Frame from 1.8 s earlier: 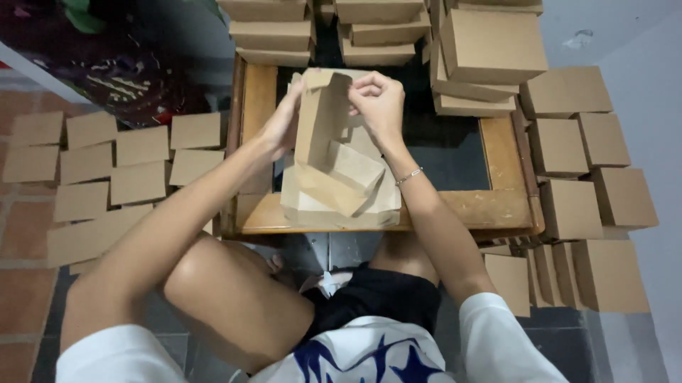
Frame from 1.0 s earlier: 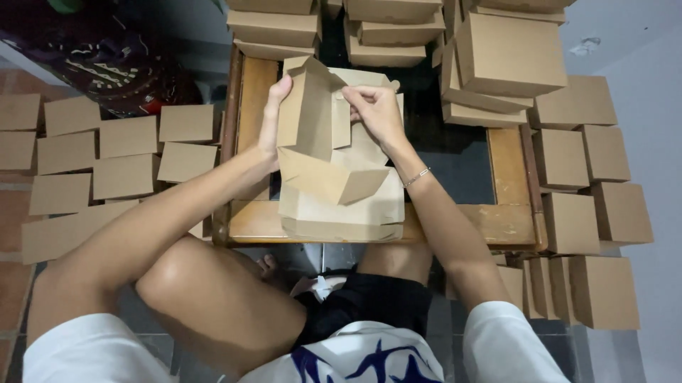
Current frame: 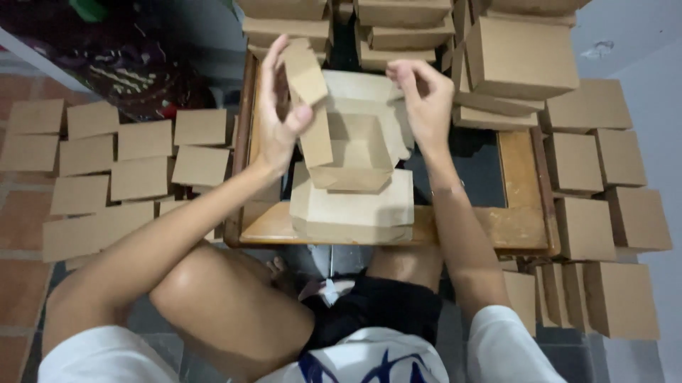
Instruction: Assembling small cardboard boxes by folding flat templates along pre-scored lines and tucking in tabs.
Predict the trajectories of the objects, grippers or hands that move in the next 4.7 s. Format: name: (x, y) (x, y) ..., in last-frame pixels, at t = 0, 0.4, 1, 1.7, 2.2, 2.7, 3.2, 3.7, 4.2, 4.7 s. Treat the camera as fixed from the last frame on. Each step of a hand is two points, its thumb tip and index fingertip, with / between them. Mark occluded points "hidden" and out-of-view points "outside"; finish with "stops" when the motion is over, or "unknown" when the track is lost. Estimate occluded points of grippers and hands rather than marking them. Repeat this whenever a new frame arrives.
small brown cardboard box: (339, 133) (313, 93) (328, 108) (291, 130) (301, 125) stops
left hand: (314, 113)/(285, 38) (328, 126)/(269, 51) (364, 152)/(359, 141) (344, 111)/(354, 109) (348, 106)/(354, 104) (351, 108)/(358, 106) (354, 113)/(360, 104) (356, 115)/(357, 102) (360, 120)/(358, 103) (351, 112)/(354, 108)
right hand: (399, 69)/(390, 66) (340, 129)/(336, 136) (388, 132)/(373, 131) (339, 104)/(318, 85) (354, 98)/(346, 90) (357, 96)/(354, 92) (362, 94)/(361, 91) (363, 93)/(359, 88) (360, 98)/(359, 92) (358, 105)/(358, 91)

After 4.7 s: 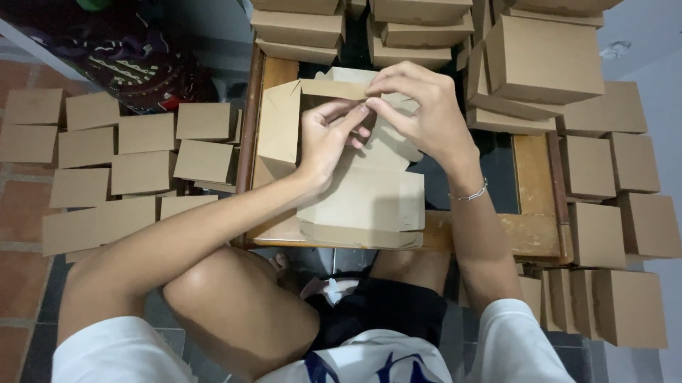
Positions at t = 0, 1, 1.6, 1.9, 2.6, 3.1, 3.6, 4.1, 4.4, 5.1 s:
small brown cardboard box: (314, 126) (323, 112) (335, 82) (325, 121) (345, 132) (350, 128) (349, 130) (345, 121) (333, 71) (356, 85)
left hand: (364, 111)/(367, 108) (396, 148)/(395, 92) (326, 78)/outside (266, 38)/(274, 27) (333, 101)/(326, 95) (328, 89)/(328, 93) (329, 93)/(328, 94) (346, 101)/(330, 68) (351, 116)/(327, 79) (354, 147)/(323, 79)
right hand: (372, 104)/(372, 91) (387, 87)/(386, 74) (407, 62)/(404, 59) (385, 99)/(380, 97) (384, 104)/(385, 103) (385, 96)/(381, 95) (385, 100)/(381, 97) (384, 79)/(379, 66) (403, 65)/(414, 31) (395, 81)/(393, 71)

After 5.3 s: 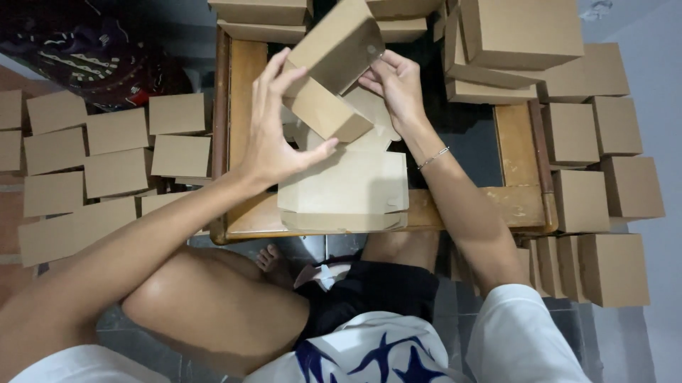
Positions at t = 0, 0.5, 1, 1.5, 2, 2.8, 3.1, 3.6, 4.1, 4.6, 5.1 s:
small brown cardboard box: (332, 72) (343, 80) (347, 81) (311, 59) (322, 77) (332, 100) (333, 103) (337, 105) (337, 106) (315, 116) (315, 117)
left hand: (336, 141)/(303, 68) (348, 156)/(324, 86) (350, 155)/(322, 81) (240, 58)/(231, 28) (332, 109)/(274, 27) (332, 119)/(328, 77) (337, 118)/(335, 89) (339, 116)/(343, 98) (346, 123)/(348, 112) (289, 78)/(296, 66) (305, 89)/(303, 69)
right hand: (372, 58)/(362, 52) (374, 58)/(364, 63) (381, 60)/(369, 62) (392, 70)/(372, 26) (358, 101)/(347, 50) (363, 122)/(341, 44) (359, 129)/(341, 50) (370, 123)/(344, 55) (369, 129)/(344, 56) (334, 169)/(339, 60) (335, 174)/(339, 63)

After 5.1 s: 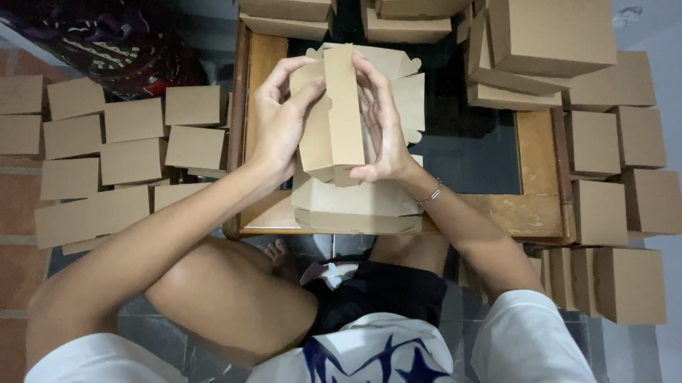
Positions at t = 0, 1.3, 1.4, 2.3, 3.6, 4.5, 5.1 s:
small brown cardboard box: (330, 115) (340, 79) (340, 81) (346, 76) (345, 76) (341, 65) (350, 51)
left hand: (322, 87)/(321, 66) (312, 82)/(270, 34) (312, 85)/(269, 36) (346, 113)/(280, 18) (326, 105)/(314, 53) (331, 94)/(321, 38) (335, 85)/(305, 34)
right hand: (348, 174)/(357, 61) (360, 88)/(400, 37) (362, 88)/(406, 36) (349, 111)/(401, 30) (345, 94)/(363, 47) (356, 87)/(368, 34) (388, 72)/(398, 36)

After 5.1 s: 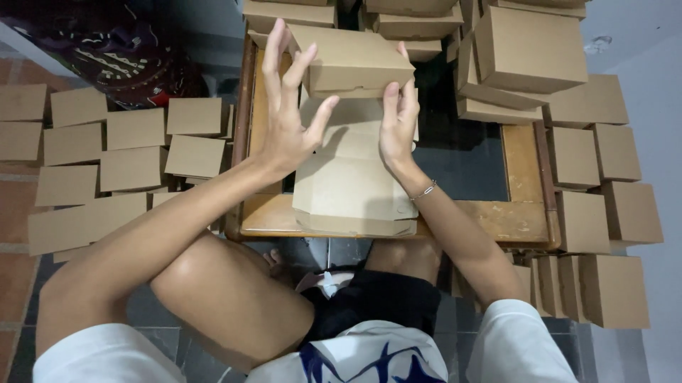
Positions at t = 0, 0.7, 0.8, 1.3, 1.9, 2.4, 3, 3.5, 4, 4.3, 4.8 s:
small brown cardboard box: (352, 64) (495, 36) (543, 33) (551, 48) stops
left hand: (338, 95)/(312, 47) (472, 105)/(467, 18) (518, 90)/(516, 9) (548, 82)/(542, 9) (453, 264)/(506, 231) (440, 245)/(479, 211) (450, 240)/(491, 211) (386, 131)/(385, 111) (341, 134)/(338, 103) (334, 121)/(330, 94) (350, 122)/(349, 92)
right hand: (388, 84)/(398, 51) (534, 87)/(589, 54) (582, 85)/(637, 53) (597, 128)/(654, 101) (545, 193)/(560, 188) (539, 198)/(550, 193) (543, 198)/(557, 191) (505, 192)/(522, 166) (423, 173)/(434, 142) (400, 147)/(415, 103) (362, 114)/(366, 93)

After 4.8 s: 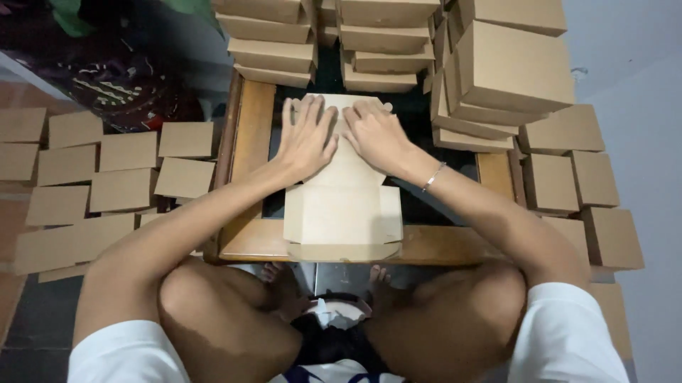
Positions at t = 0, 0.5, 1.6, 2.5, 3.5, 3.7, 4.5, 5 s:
left hand: (334, 137)/(333, 110) (344, 135)/(330, 97) (344, 130)/(328, 91) (314, 119)/(329, 97) (300, 125)/(317, 117) (300, 127)/(319, 117) (302, 127)/(325, 119) (299, 127)/(325, 118)
right hand: (345, 130)/(349, 111) (348, 131)/(351, 106) (351, 130)/(355, 100) (352, 130)/(358, 98) (368, 123)/(360, 116) (374, 130)/(360, 119) (379, 129)/(361, 121) (391, 135)/(374, 122)

